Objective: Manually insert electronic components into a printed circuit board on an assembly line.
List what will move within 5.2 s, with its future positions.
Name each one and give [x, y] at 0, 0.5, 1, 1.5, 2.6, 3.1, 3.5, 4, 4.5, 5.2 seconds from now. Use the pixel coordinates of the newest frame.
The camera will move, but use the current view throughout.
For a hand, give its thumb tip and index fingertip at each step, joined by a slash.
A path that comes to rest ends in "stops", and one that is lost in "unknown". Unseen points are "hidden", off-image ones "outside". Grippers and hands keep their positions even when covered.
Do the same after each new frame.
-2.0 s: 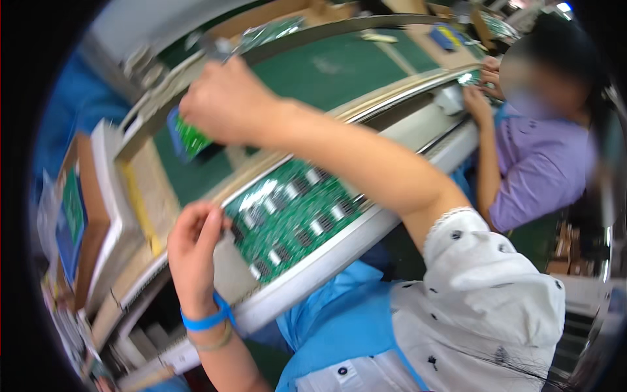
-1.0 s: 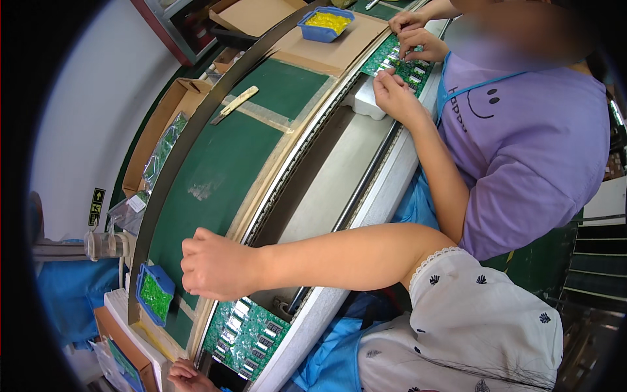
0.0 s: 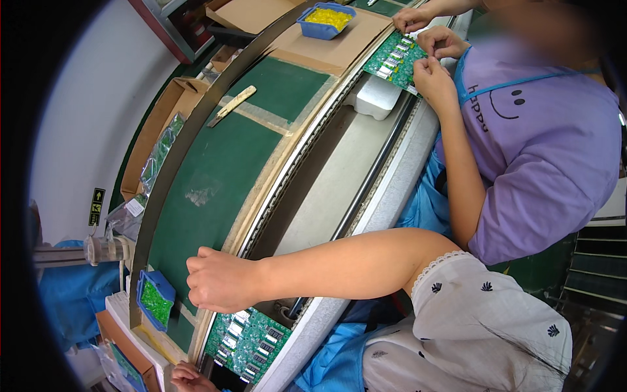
small yellow LED: hidden hidden hidden hidden [317, 63] [385, 61] [388, 60] [403, 65] [402, 69] hidden

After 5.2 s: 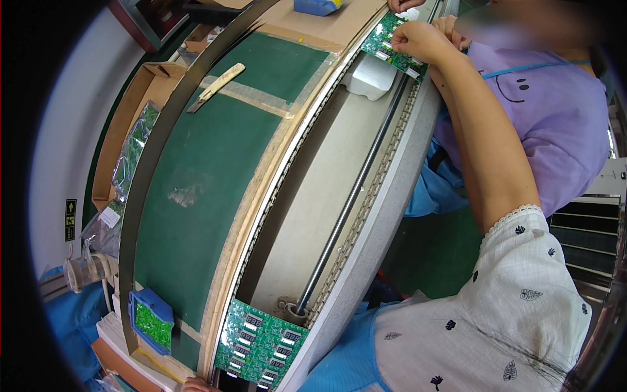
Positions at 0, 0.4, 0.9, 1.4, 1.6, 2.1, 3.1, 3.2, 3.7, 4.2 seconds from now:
small yellow LED: [301, 40] [301, 40] [301, 40] [301, 40] [301, 40] [284, 37] [362, 21] [364, 25] hidden hidden
right hand: [397, 47]/[398, 45] [398, 47]/[399, 45] [397, 47]/[400, 45] [367, 24]/[368, 21] [319, 28]/[318, 22] [289, 34]/[288, 31] [364, 20]/[360, 18] [368, 24]/[364, 22] [381, 37]/[381, 36] [384, 41]/[385, 38]

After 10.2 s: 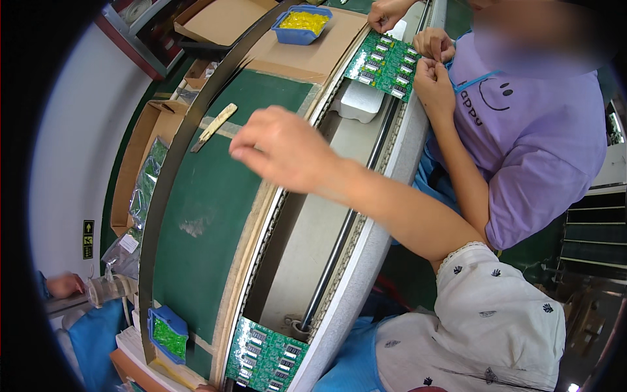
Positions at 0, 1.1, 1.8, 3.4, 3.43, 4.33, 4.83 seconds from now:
left hand: outside outside [205, 385]/[215, 386] [198, 389]/[208, 385] [197, 386]/[207, 382] stops
right hand: [244, 151]/[245, 148] [242, 178]/[242, 178] [251, 165]/[248, 161] [257, 109]/[253, 102] [263, 103]/[259, 96] [266, 101]/[261, 91] [267, 101]/[263, 91]

